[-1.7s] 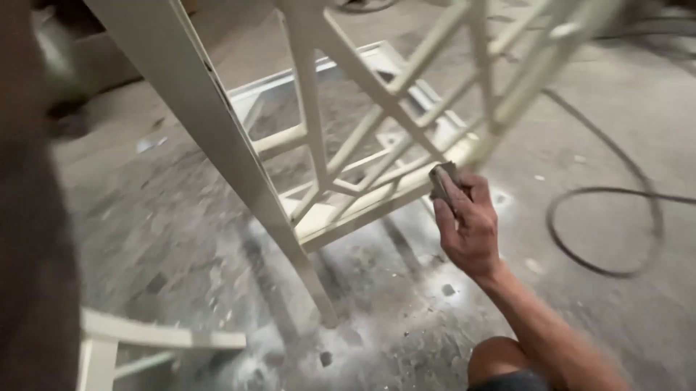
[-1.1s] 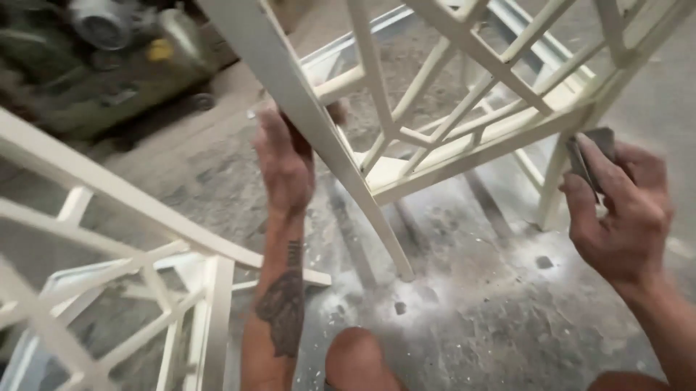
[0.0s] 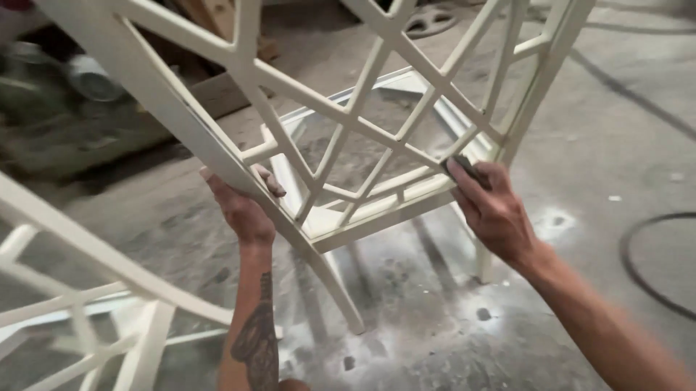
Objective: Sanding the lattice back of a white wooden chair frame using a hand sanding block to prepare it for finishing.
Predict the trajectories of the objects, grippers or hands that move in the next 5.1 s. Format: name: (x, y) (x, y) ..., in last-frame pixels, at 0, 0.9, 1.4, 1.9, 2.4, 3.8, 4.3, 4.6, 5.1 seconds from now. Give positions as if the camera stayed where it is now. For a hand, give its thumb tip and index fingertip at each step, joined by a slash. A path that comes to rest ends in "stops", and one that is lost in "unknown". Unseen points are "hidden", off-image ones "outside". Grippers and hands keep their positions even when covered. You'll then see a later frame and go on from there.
white lattice-back wooden chair frame: (375, 163) (320, 176) (314, 178) (343, 166) (372, 155) (335, 116) (341, 116) (347, 97) (347, 100)
dark gray sanding block: (462, 172) (440, 104) (444, 105) (477, 91) hidden outside outside (455, 40) (450, 27)
left hand: (201, 177)/(273, 178) (184, 180)/(256, 176) (182, 177)/(253, 174) (213, 183)/(270, 177) (222, 173)/(271, 189) (142, 33)/(209, 70) (147, 27)/(209, 67) (192, 30)/(215, 64) (199, 53)/(224, 82)
right hand: (456, 184)/(450, 165) (437, 126)/(427, 118) (440, 112)/(430, 97) (459, 123)/(449, 103) (515, 126)/(503, 132) outside (397, 24)/outside (427, 66)/(437, 39) (432, 36)/(434, 31)

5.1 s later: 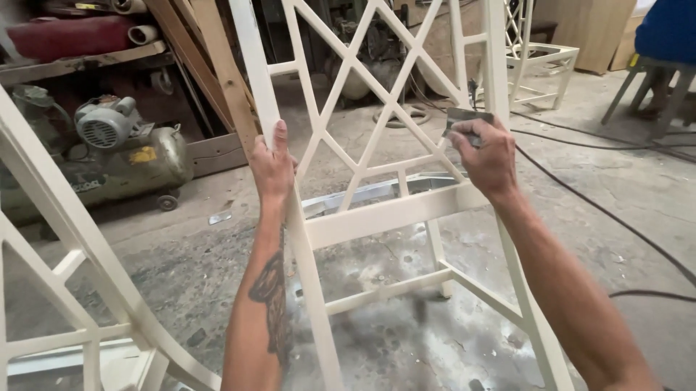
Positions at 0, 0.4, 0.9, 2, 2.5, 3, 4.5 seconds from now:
white lattice-back wooden chair frame: (386, 168) (402, 192) (401, 203) hidden hidden (439, 225) (394, 215)
dark gray sanding block: (468, 125) (493, 109) (477, 65) hidden hidden hidden (469, 72)
left hand: (278, 121)/(283, 145) (283, 147)/(288, 166) (289, 166)/(292, 181) unknown
right hand: (454, 129)/(455, 126) (466, 124)/(493, 87) (470, 70)/(473, 58) unknown

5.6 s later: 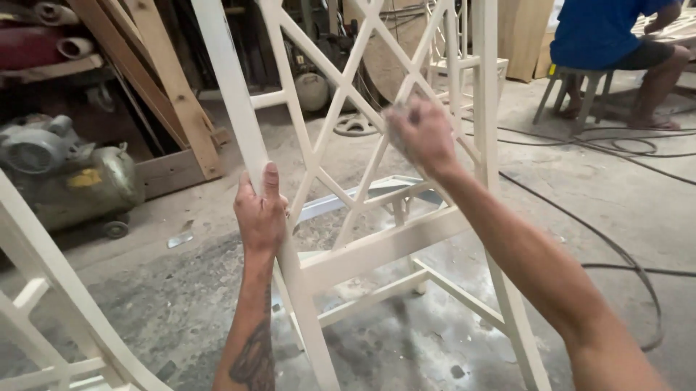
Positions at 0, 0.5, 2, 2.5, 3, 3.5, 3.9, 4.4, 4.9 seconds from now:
white lattice-back wooden chair frame: (386, 199) (382, 176) (381, 189) (376, 189) (378, 192) (377, 192) (379, 190) (384, 193) (385, 196)
dark gray sanding block: (396, 125) (434, 143) (416, 47) (418, 47) (423, 36) (421, 35) (420, 47) (404, 65) (381, 28)
left hand: (271, 163)/(274, 184) (266, 140)/(263, 159) (275, 160)/(267, 171) (275, 160)/(268, 170) (277, 162)/(269, 175) (276, 163)/(269, 175) (277, 159)/(270, 175) (274, 158)/(270, 175) (274, 164)/(270, 176)
right hand: (384, 113)/(400, 128) (433, 135)/(430, 128) (413, 51)/(420, 59) (411, 45)/(424, 58) (422, 45)/(430, 55) (416, 44)/(428, 60) (411, 50)/(421, 62) (411, 59)/(408, 49) (380, 39)/(384, 53)

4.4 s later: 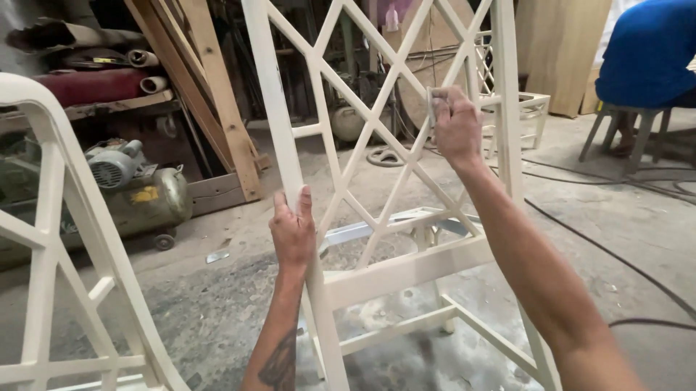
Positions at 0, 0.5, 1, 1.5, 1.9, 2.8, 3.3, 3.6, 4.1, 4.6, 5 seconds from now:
white lattice-back wooden chair frame: (408, 225) (409, 227) (406, 228) (408, 230) (407, 219) (395, 210) (390, 214) (386, 211) (390, 206) (391, 207) (396, 208)
dark gray sanding block: (434, 105) (413, 73) (443, 102) (440, 100) (470, 160) (535, 288) (551, 314) (536, 277) (397, 223) (348, 218) (337, 220)
left hand: (307, 187)/(302, 201) (307, 191)/(303, 202) (307, 193)/(303, 209) (310, 195)/(303, 211) (304, 193)/(297, 206) (287, 213)/(282, 218) (279, 218)/(279, 213) (289, 222)/(256, 204) (293, 220)/(282, 228) (296, 235)/(276, 225) (327, 230)/(303, 214)
right hand: (440, 100)/(438, 91) (411, 82)/(415, 95) (432, 106)/(427, 101) (429, 98)/(432, 104) (500, 146)/(498, 143) (534, 293)/(532, 282) (547, 310)/(549, 305) (527, 280)/(539, 292) (395, 227)/(401, 226) (352, 217)/(354, 209) (346, 217)/(346, 217)

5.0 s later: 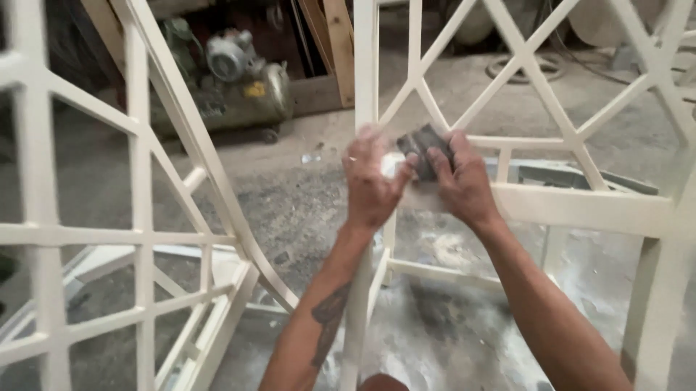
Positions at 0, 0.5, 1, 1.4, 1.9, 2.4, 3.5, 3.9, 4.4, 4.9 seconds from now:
white lattice-back wooden chair frame: (506, 147) (511, 147) (512, 147) (515, 147) (515, 149) stops
dark gray sanding block: (425, 150) (366, 133) (379, 112) (385, 100) (374, 103) outside outside outside (363, 43) (389, 97)
left hand: (411, 160)/(387, 137) (385, 122)/(363, 113) (387, 111)/(380, 97) (389, 116)/(382, 108) (387, 110)/(374, 106) (388, 2)/outside outside/(372, 5) outside/(371, 6) (389, 50)/(374, 60) (409, 78)/(365, 58)
right hand: (437, 147)/(437, 148) (421, 172)/(423, 170) (419, 179)/(422, 179) (422, 180)/(424, 182) (420, 183)/(423, 184) (426, 182)/(430, 188) (421, 191)/(421, 192) (423, 191)/(422, 193) (422, 194)/(425, 195) (421, 170)/(424, 167)

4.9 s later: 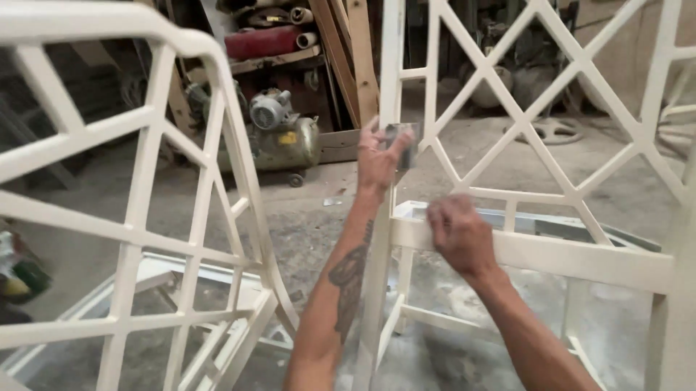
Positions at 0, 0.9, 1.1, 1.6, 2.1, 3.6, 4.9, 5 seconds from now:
white lattice-back wooden chair frame: (511, 198) (502, 194) (499, 195) (493, 195) (497, 193) (495, 200) (507, 207) (508, 204)
dark gray sanding block: (400, 146) (421, 79) (410, 79) (403, 85) (404, 87) (481, 199) (458, 195) (469, 199)
left hand: (417, 131)/(382, 114) (390, 158)/(377, 155) (387, 158)/(381, 162) (383, 159)/(379, 163) (385, 164)/(381, 170) (362, 220)/(373, 216) (363, 277)/(369, 265) (364, 269)/(370, 275)
right hand: (426, 208)/(430, 207) (400, 79)/(413, 83) (397, 68)/(398, 84) (395, 72)/(392, 90) (400, 72)/(399, 91) (472, 193)/(484, 201) (461, 206)/(466, 213) (468, 202)/(478, 215)

